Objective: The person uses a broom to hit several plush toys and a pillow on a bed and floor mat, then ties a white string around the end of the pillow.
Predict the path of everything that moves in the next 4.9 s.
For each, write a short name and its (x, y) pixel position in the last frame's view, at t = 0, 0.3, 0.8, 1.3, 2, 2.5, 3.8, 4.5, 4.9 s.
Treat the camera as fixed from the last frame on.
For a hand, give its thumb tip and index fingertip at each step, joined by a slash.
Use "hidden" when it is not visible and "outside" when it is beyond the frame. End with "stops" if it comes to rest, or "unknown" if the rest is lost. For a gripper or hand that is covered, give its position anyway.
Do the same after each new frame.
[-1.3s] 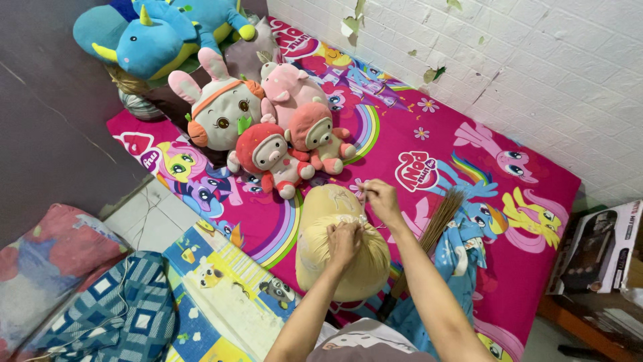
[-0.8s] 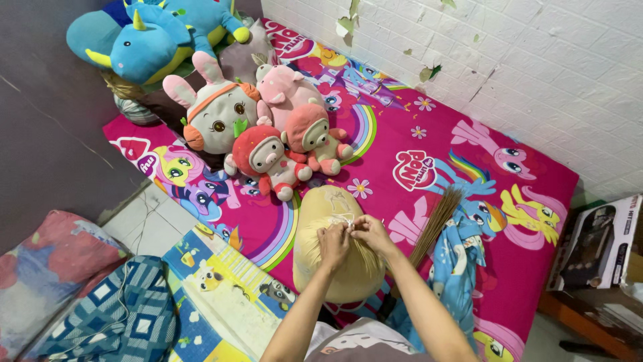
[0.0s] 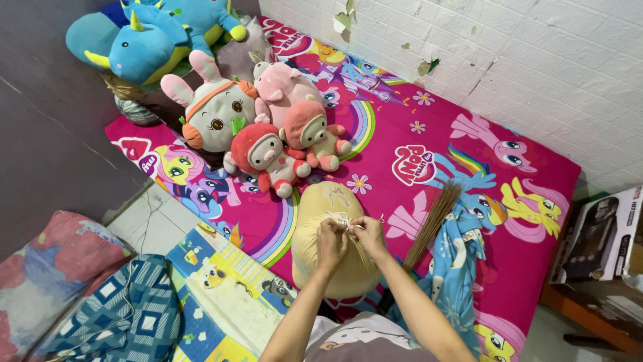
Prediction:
left hand: (346, 232)/(335, 222) (346, 231)/(335, 223) (345, 231)/(336, 225) (350, 235)/(349, 229) stops
right hand: (351, 226)/(351, 224) (351, 230)/(348, 225) (350, 232)/(348, 231) (356, 229)/(352, 228) (358, 227)/(356, 227) (354, 227)/(353, 227) (355, 227)/(354, 222) (360, 227)/(366, 219) (363, 232)/(363, 221)

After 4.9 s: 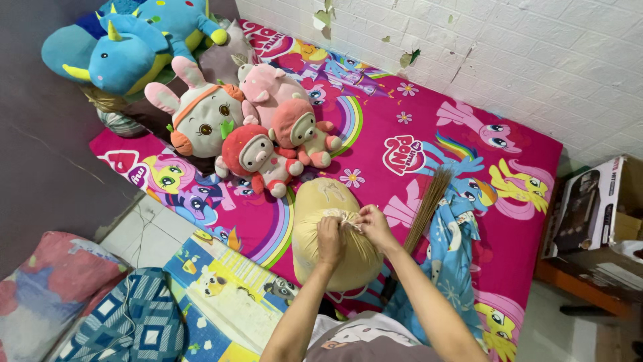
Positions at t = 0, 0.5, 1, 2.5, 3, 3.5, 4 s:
yellow bolster pillow: (335, 235) (337, 238) (335, 239) (344, 211) (351, 202) (357, 208) (353, 212)
left hand: (346, 224)/(343, 221) (346, 236)/(343, 232) (339, 232)/(336, 228) (327, 247)/(307, 238) (307, 238)/(283, 244) (307, 268)/(303, 268) (288, 281)/(274, 293)
right hand: (358, 224)/(358, 213) (366, 219)/(364, 216) (337, 258)/(340, 221) (402, 159)/(420, 139) (392, 246)/(404, 239) (393, 263)/(401, 264) (393, 263)/(408, 251)

